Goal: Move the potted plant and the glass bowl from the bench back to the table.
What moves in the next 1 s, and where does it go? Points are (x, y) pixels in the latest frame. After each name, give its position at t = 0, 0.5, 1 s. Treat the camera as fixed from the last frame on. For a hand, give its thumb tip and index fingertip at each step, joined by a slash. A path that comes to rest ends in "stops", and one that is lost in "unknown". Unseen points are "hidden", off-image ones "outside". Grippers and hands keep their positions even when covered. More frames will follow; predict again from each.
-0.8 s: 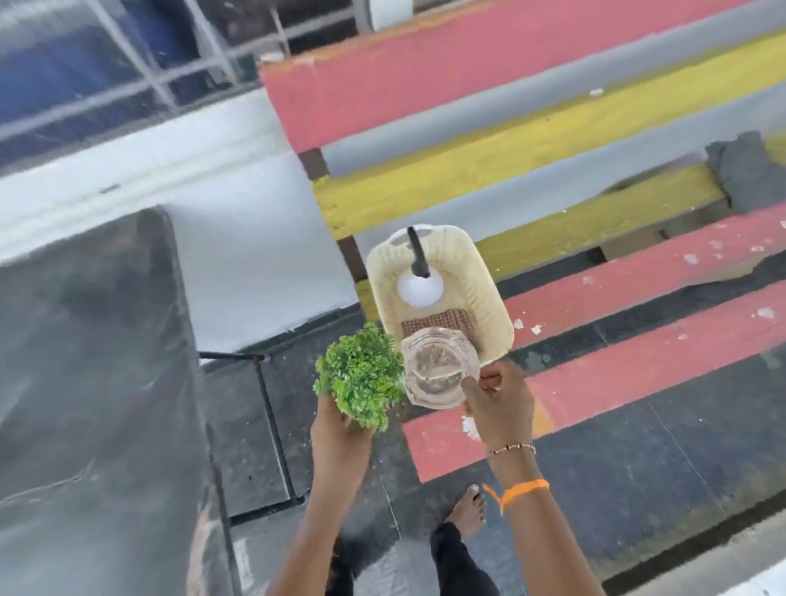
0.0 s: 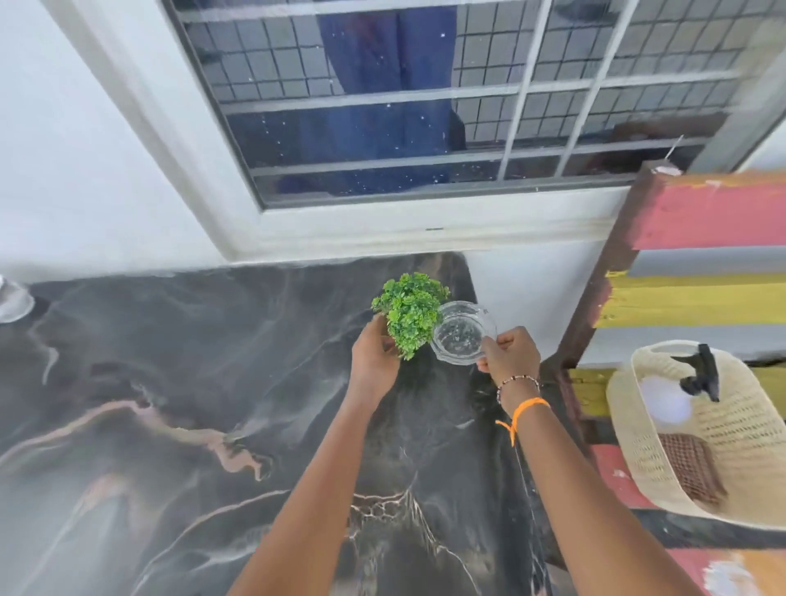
small green potted plant: (410, 313) (406, 266) (408, 249)
clear glass bowl: (462, 333) (447, 275) (447, 266)
left hand: (396, 349)/(402, 319) (383, 297)/(389, 265) (391, 278)/(397, 254)
right hand: (485, 341)/(495, 343) (466, 284)/(472, 285) (467, 276)/(473, 277)

